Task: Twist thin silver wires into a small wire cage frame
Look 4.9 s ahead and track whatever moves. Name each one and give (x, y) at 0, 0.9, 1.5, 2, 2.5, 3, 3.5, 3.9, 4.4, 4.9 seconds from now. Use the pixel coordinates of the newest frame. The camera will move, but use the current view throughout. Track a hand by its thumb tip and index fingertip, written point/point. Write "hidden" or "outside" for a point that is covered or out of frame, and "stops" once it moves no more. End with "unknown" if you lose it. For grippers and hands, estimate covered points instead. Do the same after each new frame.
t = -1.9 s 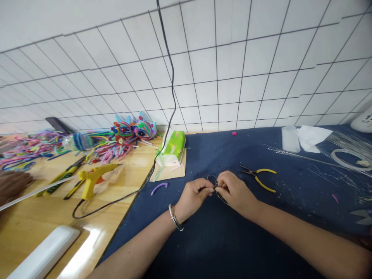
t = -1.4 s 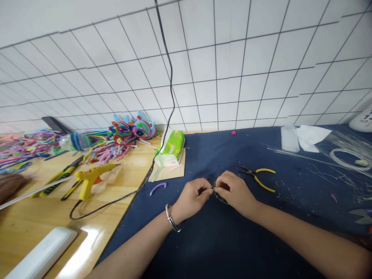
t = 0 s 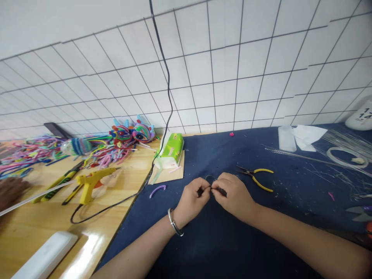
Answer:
small silver wire cage frame: (212, 187) (212, 184) (212, 185) (213, 189) (217, 197) (215, 202) (215, 199) stops

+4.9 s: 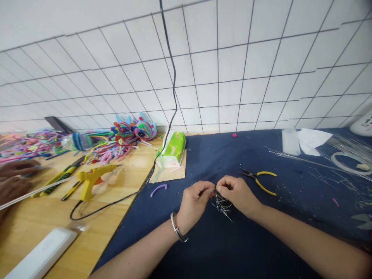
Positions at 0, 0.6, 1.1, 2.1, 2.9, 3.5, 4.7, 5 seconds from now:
small silver wire cage frame: (221, 202) (220, 202) (219, 204) (218, 200) (220, 202) (220, 201) (205, 193) (214, 190)
left hand: (211, 189)/(215, 191) (210, 188)/(214, 191) (210, 195)/(214, 197) (207, 194)/(212, 194) (211, 187)/(212, 191) (198, 176)/(197, 182) (194, 177)/(195, 175) (203, 189)/(205, 191)
right hand: (220, 188)/(219, 192) (220, 187)/(217, 193) (220, 189)/(218, 196) (221, 198)/(219, 196) (220, 200)/(220, 199) (219, 199)/(215, 196) (214, 193)/(213, 189) (224, 189)/(224, 192)

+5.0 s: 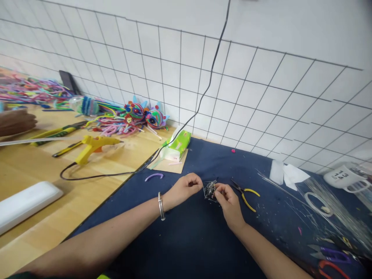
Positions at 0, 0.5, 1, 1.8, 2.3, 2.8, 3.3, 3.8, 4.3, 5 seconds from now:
small silver wire cage frame: (210, 191) (212, 193) (213, 194) (214, 190) (218, 194) (219, 192) (217, 190) stops
left hand: (201, 187)/(202, 189) (208, 203)/(207, 199) (207, 199)/(208, 199) (205, 193)/(204, 195) (209, 200)/(210, 202) (210, 201)/(217, 194) (208, 195)/(212, 199) (209, 195)/(211, 200) (205, 190)/(208, 192) (200, 185)/(204, 187)
right hand: (218, 192)/(217, 194) (217, 199)/(216, 200) (218, 200)/(216, 199) (225, 198)/(218, 189) (226, 196)/(223, 198) (229, 195)/(226, 195) (227, 195)/(224, 195) (227, 195)/(225, 195) (228, 193)/(226, 195) (234, 190)/(235, 192)

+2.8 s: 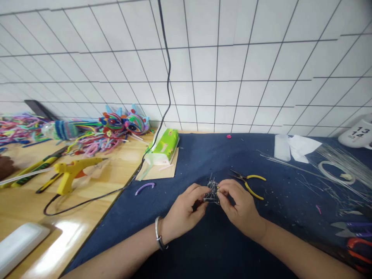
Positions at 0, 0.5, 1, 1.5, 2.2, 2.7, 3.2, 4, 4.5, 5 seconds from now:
small silver wire cage frame: (212, 192) (209, 189) (210, 190) (209, 189) (209, 189) (207, 191) (207, 190) (205, 198) (204, 204) (208, 216)
left hand: (204, 204)/(211, 193) (201, 198)/(205, 202) (201, 197)/(205, 202) (195, 193)/(198, 195) (186, 190)/(190, 192) (190, 199)/(193, 204) (192, 201)/(196, 204) (199, 202)/(209, 200) (192, 204)/(201, 205) (202, 215)/(212, 215)
right hand: (223, 194)/(219, 194) (222, 194)/(217, 195) (222, 192)/(220, 194) (223, 190)/(222, 192) (229, 186)/(230, 188) (229, 190)/(226, 193) (226, 193)/(222, 194) (212, 205)/(207, 206) (212, 202)/(208, 200) (207, 217)/(206, 221)

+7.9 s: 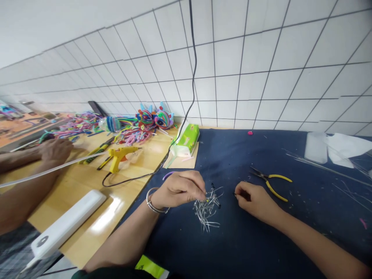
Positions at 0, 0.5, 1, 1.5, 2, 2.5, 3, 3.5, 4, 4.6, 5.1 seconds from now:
small silver wire cage frame: (208, 207) (220, 207) (221, 210) (222, 211) (222, 210) (222, 210) (221, 210) (221, 208) (224, 200) (225, 214) (230, 212)
left hand: (199, 199)/(205, 202) (217, 198)/(223, 199) (222, 200)/(224, 200) (221, 201)/(220, 204) (218, 206)/(221, 211) (218, 201)/(223, 207) (219, 201)/(223, 207) (213, 201)/(216, 209) (215, 201)/(219, 206) (212, 194)/(218, 197) (221, 201)/(227, 203)
right hand: (241, 197)/(240, 199) (231, 206)/(231, 206) (231, 207)/(227, 210) (232, 206)/(226, 209) (232, 206)/(225, 209) (231, 205)/(225, 207) (228, 206)/(223, 207) (228, 206)/(222, 206) (233, 204)/(228, 203) (234, 203)/(231, 204) (229, 205)/(242, 212)

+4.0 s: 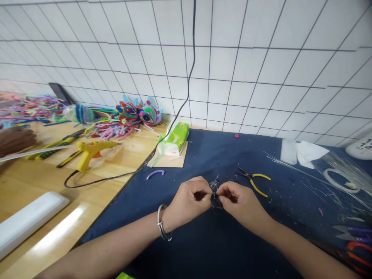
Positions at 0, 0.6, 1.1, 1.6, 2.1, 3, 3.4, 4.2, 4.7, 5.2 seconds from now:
small silver wire cage frame: (215, 195) (217, 209) (221, 206) (218, 204) (217, 199) (214, 198) (216, 199) (216, 198) (218, 202) (221, 190)
left hand: (207, 197)/(211, 202) (204, 190)/(210, 192) (212, 197)/(218, 198) (214, 197)/(217, 201) (212, 188)/(213, 195) (211, 194)/(217, 182) (218, 197)/(218, 177) (211, 204)/(215, 195) (214, 213)/(218, 196) (217, 198)/(211, 186)
right hand: (223, 199)/(219, 199) (225, 198)/(222, 199) (220, 200)/(233, 206) (228, 200)/(232, 204) (227, 198)/(230, 202) (217, 207)/(215, 213) (220, 209)/(220, 216) (222, 202)/(217, 203) (224, 218)/(218, 216) (226, 203)/(224, 206)

